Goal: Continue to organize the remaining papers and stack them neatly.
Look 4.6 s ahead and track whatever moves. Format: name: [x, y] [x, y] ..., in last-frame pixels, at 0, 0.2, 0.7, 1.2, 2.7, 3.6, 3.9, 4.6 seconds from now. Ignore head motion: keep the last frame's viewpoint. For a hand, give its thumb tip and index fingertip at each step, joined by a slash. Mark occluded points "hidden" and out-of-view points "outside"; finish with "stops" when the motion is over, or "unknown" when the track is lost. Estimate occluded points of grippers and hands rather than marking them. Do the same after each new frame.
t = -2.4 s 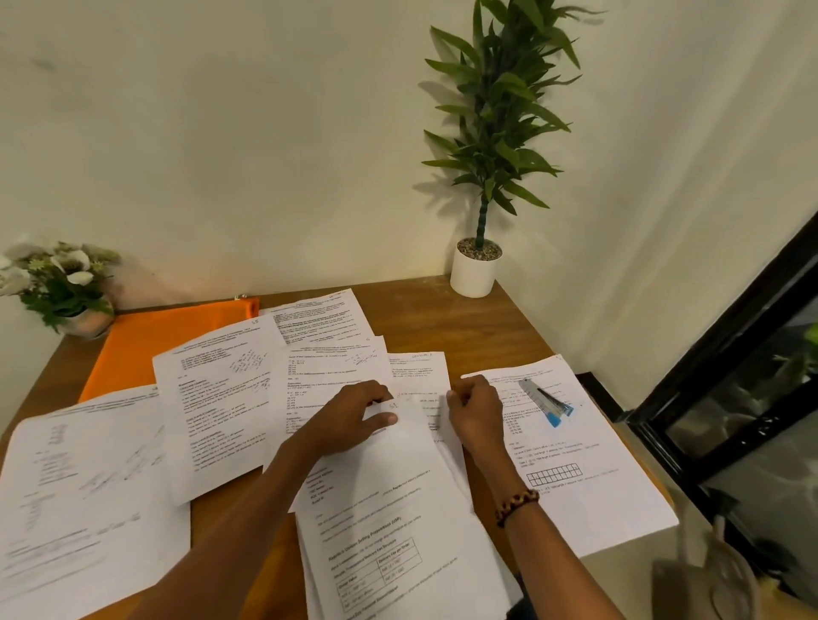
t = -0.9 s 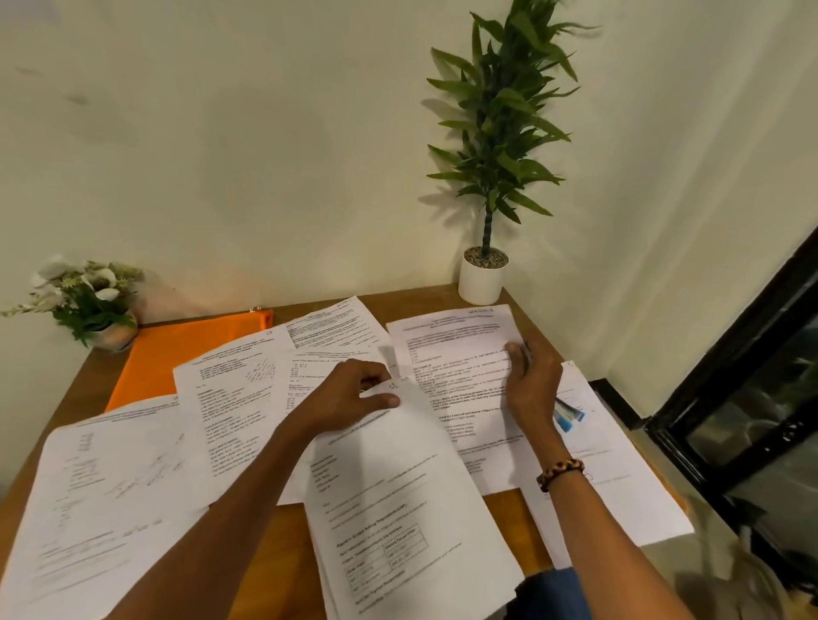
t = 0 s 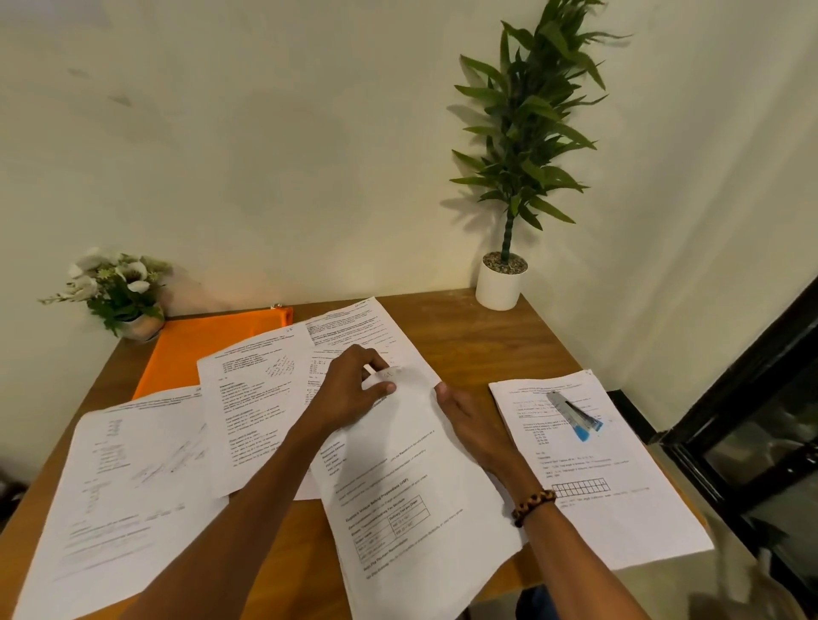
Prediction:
stack of printed papers: [412, 499] [410, 504] [391, 495] [388, 491] [369, 530] [384, 507] [437, 429] [436, 382]
densely printed sheet: [351, 332] [351, 332] [351, 332] [361, 334] [399, 413] [447, 402] [450, 322] hidden
printed sheet with handwritten marks: [320, 390] [320, 390] [320, 390] [335, 341] [428, 444] [339, 491] stops
left hand: [395, 382]/[386, 367] [393, 389]/[383, 375] [370, 390]/[361, 366] [364, 392]/[354, 372] [382, 427]/[383, 427] [385, 410]/[386, 408] [418, 334]/[407, 332] [421, 291]/[409, 261]
right hand: [437, 389]/[424, 402] [413, 411]/[411, 393] [400, 398]/[402, 407] [411, 405]/[403, 381] [432, 445]/[423, 436] [484, 330]/[479, 328] [470, 304]/[468, 314] [435, 301]/[439, 293]

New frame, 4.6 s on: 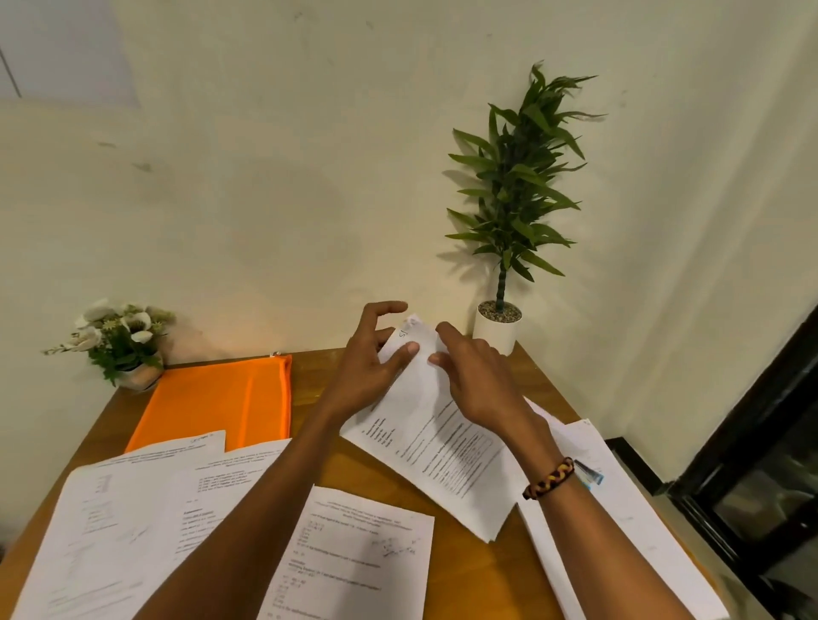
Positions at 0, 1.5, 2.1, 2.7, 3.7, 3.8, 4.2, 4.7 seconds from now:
stack of printed papers: [435, 435] outside outside outside [323, 496] [320, 491] [314, 490] [313, 496]
printed sheet with handwritten marks: [215, 511] [215, 511] [256, 492] [339, 504] [392, 487] hidden hidden hidden
left hand: [419, 344]/[407, 315] [329, 521]/[331, 495] [273, 521]/[272, 487] [294, 497]/[308, 481] [321, 393]/[324, 382] [318, 386]/[320, 378] [309, 380]/[311, 375] [306, 385]/[304, 384]
right hand: [433, 353]/[436, 345] [385, 595]/[370, 541] [322, 542]/[294, 509] [370, 497]/[372, 458] [334, 386]/[315, 382] [329, 375]/[310, 380] [357, 369]/[353, 371] [419, 461]/[420, 460]

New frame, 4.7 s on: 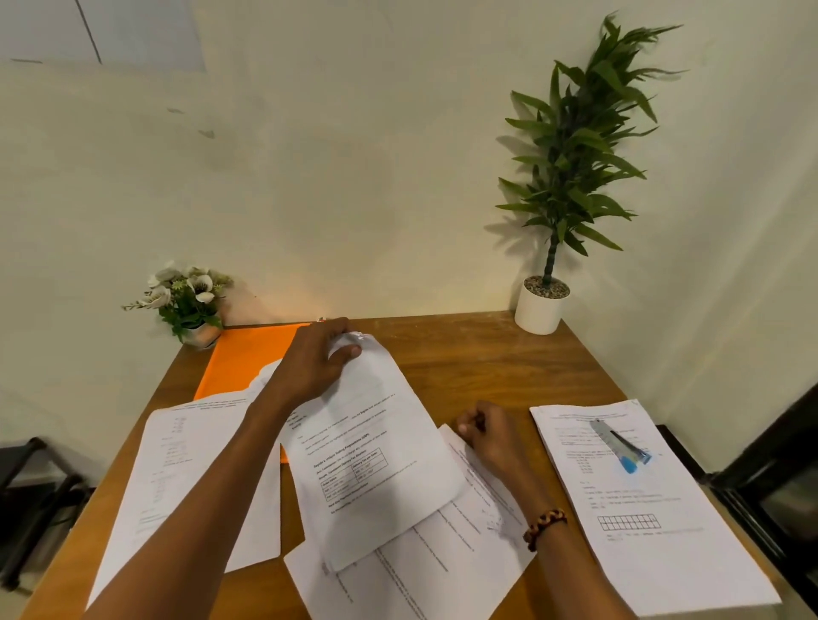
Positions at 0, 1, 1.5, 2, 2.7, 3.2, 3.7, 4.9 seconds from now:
stack of printed papers: [364, 450] [359, 350] [377, 438] [386, 539] [397, 568] [394, 562] [416, 552] [421, 497]
printed sheet with handwritten marks: [422, 550] [422, 550] [425, 584] [525, 476] [450, 452] [462, 449] [531, 544] hidden
left hand: [358, 348]/[357, 346] [392, 269]/[407, 265] [406, 327]/[408, 327] [449, 416]/[453, 410] [438, 462]/[443, 437] [441, 465]/[445, 445] [453, 450]/[470, 403] [392, 421]/[381, 411]
right hand: [461, 428]/[462, 427] [432, 410]/[446, 380] [439, 404]/[431, 410] [442, 437]/[435, 429] [481, 467]/[516, 448] [478, 446]/[496, 429] [479, 449]/[474, 429] [460, 421]/[461, 403]

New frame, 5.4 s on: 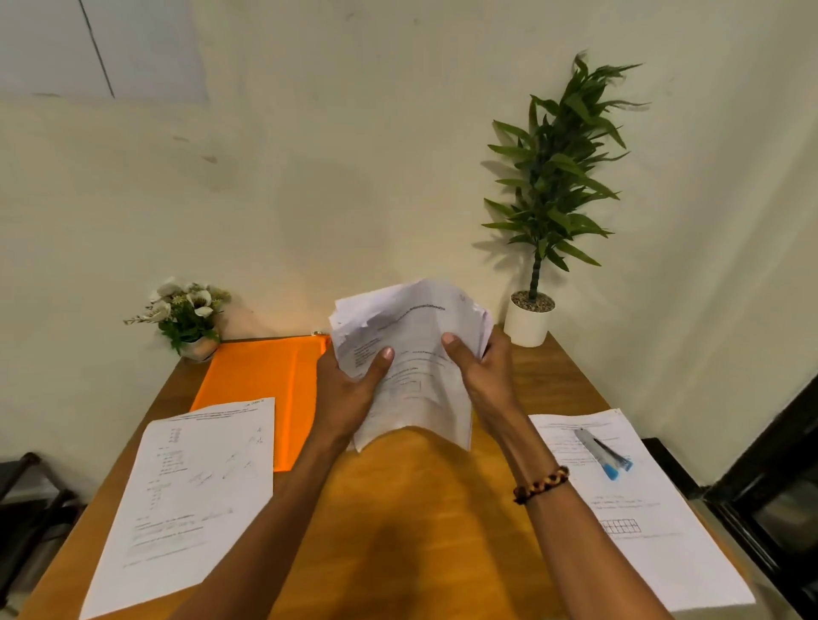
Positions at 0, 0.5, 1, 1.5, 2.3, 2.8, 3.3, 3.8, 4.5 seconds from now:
stack of printed papers: [412, 364] [412, 379] [404, 417] [382, 441] [378, 452] [407, 453] [414, 464] [389, 498] [403, 433]
lightly printed sheet with handwriting: [189, 496] [189, 496] [189, 496] [199, 498] [248, 513] [256, 513] [278, 532] [302, 523] hidden
left hand: [391, 351]/[370, 330] [389, 389]/[388, 378] [341, 408]/[351, 406] [317, 456]/[303, 430] [289, 443]/[264, 421] [297, 450]/[271, 413] [304, 419]/[296, 415] [332, 392]/[331, 398] [362, 370]/[357, 373]
right hand: [442, 335]/[448, 317] [432, 388]/[438, 374] [434, 419]/[449, 409] [414, 446]/[423, 435] [405, 452]/[413, 440] [437, 455]/[445, 448] [435, 460]/[450, 438] [411, 482]/[428, 449] [429, 411]/[441, 387]

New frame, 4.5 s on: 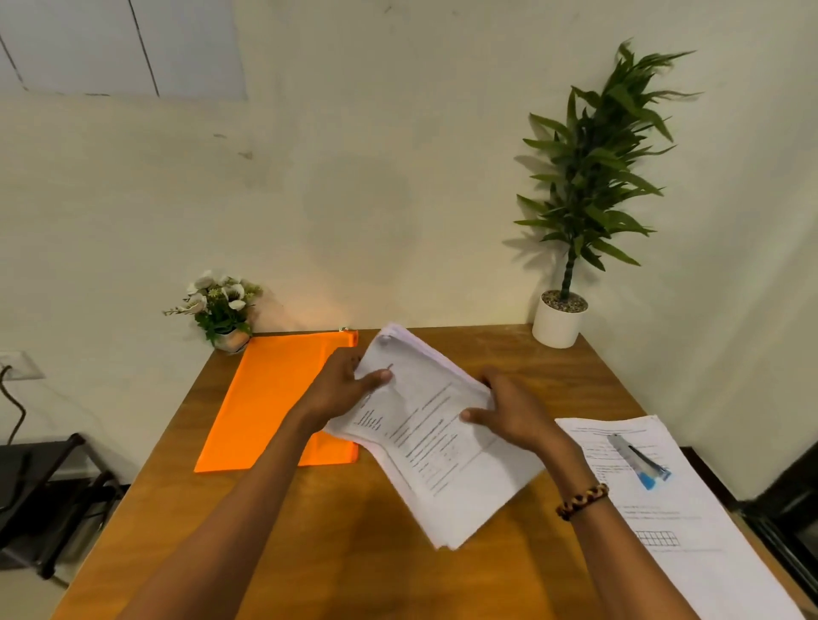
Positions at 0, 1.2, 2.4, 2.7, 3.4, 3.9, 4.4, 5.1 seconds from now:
stack of printed papers: [432, 432] [440, 390] [429, 389] [428, 396] [414, 389] [433, 370] [436, 371] [421, 454]
left hand: [392, 367]/[387, 370] [410, 416]/[396, 393] [393, 413]/[389, 399] [357, 391]/[353, 399] [383, 380]/[388, 369] [401, 327]/[403, 329] [403, 350]/[403, 348] [395, 361]/[399, 364]
right hand: [459, 411]/[472, 386] [483, 395]/[486, 382] [480, 402]/[491, 398] [487, 406]/[498, 399] [480, 410]/[477, 397] [462, 353]/[468, 342] [462, 374]/[466, 371] [467, 375]/[465, 370]

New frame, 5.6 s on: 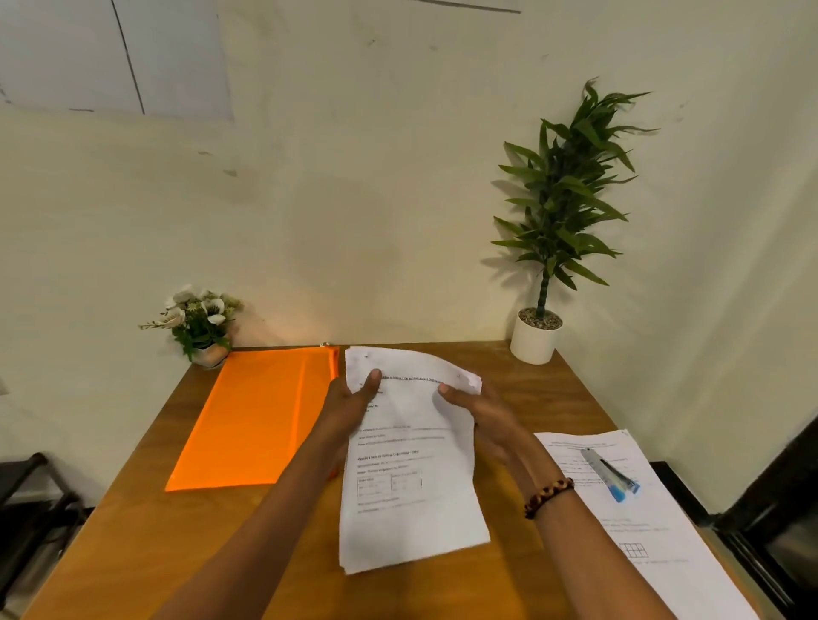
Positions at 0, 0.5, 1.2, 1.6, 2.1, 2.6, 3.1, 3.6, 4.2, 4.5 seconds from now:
stack of printed papers: [409, 454] [415, 391] [419, 395] [413, 405] [409, 418] [406, 403] [398, 426] [374, 512] [379, 515] [374, 494]
left hand: [382, 369]/[386, 371] [400, 339]/[401, 334] [370, 381]/[348, 384] [365, 413]/[364, 403] [351, 386]/[352, 387] [360, 402]/[358, 394] [354, 372]/[313, 339] [437, 410]/[432, 428] [443, 429]/[443, 438] [453, 423]/[456, 419]
right hand: [437, 391]/[438, 373] [437, 340]/[434, 326] [465, 378]/[473, 369] [455, 412]/[461, 404] [455, 420]/[458, 400] [453, 408]/[462, 395] [449, 415]/[459, 407] [424, 470]/[428, 439] [448, 435]/[442, 424] [440, 439]/[450, 422]

